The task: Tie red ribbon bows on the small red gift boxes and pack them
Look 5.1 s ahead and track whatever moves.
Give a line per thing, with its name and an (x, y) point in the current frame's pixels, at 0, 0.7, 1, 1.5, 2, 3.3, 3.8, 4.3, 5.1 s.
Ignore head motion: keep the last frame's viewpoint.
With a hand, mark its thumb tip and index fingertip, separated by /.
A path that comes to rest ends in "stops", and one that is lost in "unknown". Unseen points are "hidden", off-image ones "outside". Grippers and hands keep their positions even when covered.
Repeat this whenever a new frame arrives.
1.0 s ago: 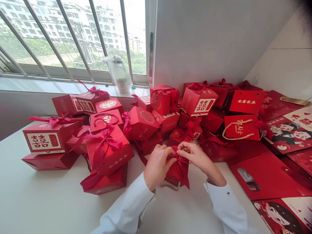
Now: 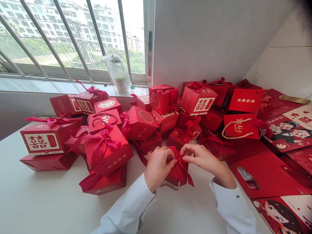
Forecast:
left hand: (175, 160)/(174, 162) (174, 151)/(171, 156) (174, 151)/(173, 156) (177, 154)/(176, 153) (179, 156)/(180, 155) (176, 157)/(180, 157) (175, 158)/(174, 158) (176, 161)/(176, 159) (182, 171)/(194, 172)

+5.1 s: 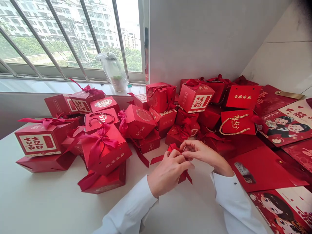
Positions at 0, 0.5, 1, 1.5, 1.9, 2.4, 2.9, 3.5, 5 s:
left hand: (180, 168)/(192, 169) (174, 152)/(174, 140) (166, 157)/(175, 148) (169, 154)/(173, 153) (168, 152)/(177, 150) (167, 151)/(173, 151) (167, 151)/(172, 151) (168, 151)/(170, 152) (163, 150)/(167, 150)
right hand: (182, 154)/(181, 153) (182, 158)/(186, 161) (182, 160)/(182, 164) (183, 160)/(183, 164) (183, 162)/(183, 158) (183, 166)/(184, 162) (183, 164)/(181, 167) (184, 170)/(187, 173) (184, 172)/(190, 171)

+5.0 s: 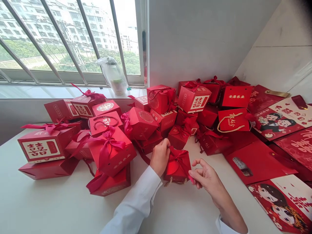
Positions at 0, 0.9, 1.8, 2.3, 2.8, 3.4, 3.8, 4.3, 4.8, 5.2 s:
left hand: (166, 149)/(170, 149) (167, 150)/(171, 148) (165, 146)/(169, 147) (177, 160)/(176, 151) (180, 158)/(177, 157) (179, 159)/(177, 156) (182, 158)/(179, 155) (173, 150)/(178, 151) (176, 147)/(178, 147) (180, 150)/(177, 144)
right hand: (188, 169)/(193, 168) (188, 152)/(188, 150) (187, 151)/(187, 153) (186, 151)/(186, 151) (181, 147)/(185, 142) (182, 150)/(180, 142) (183, 147)/(181, 139) (183, 149)/(179, 139) (181, 142)/(181, 133) (184, 147)/(186, 131)

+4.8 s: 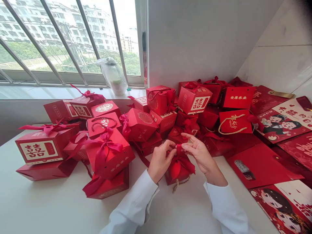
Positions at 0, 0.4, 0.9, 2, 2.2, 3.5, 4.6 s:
left hand: (176, 150)/(178, 149) (179, 152)/(176, 147) (178, 157)/(178, 154) (178, 161)/(179, 151) (181, 162)/(180, 150) (169, 159)/(165, 154) (169, 149)/(172, 154)
right hand: (180, 144)/(181, 134) (184, 149)/(186, 132) (186, 149)/(192, 133) (182, 149)/(184, 137) (183, 149)/(183, 140) (180, 153)/(183, 152) (183, 156)/(184, 151)

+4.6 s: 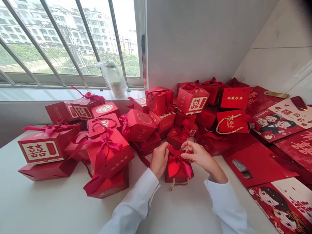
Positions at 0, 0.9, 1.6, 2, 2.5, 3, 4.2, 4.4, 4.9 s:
small red gift box with ribbon bow and gold rope handles: (178, 168) (178, 169) (180, 170) (180, 170) (180, 170) (179, 169) (180, 170) (180, 170) (180, 177)
left hand: (168, 148)/(171, 153) (170, 160)/(168, 156) (169, 165)/(172, 167) (157, 162)/(161, 162) (166, 163)/(162, 169) (160, 170)/(159, 172) (163, 161)/(161, 158) (160, 150)/(163, 150) (170, 160)/(168, 161)
right hand: (181, 155)/(182, 150) (182, 155)/(183, 150) (183, 157)/(183, 151) (183, 155)/(184, 151) (185, 157)/(183, 150) (189, 155)/(188, 150) (195, 193)/(190, 188) (185, 195)/(182, 188) (217, 181)/(212, 183)

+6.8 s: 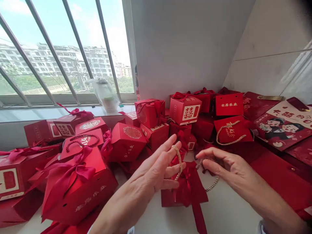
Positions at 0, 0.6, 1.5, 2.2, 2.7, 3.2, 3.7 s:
small red gift box with ribbon bow and gold rope handles: (183, 186) (190, 179) (195, 185) (202, 186) (187, 193) (185, 196) (178, 195)
left hand: (168, 153)/(174, 137) (180, 159)/(178, 153) (187, 161)/(186, 166) (187, 162)/(190, 165) (184, 158)/(186, 157) (187, 164)/(191, 164) (187, 169)/(188, 168)

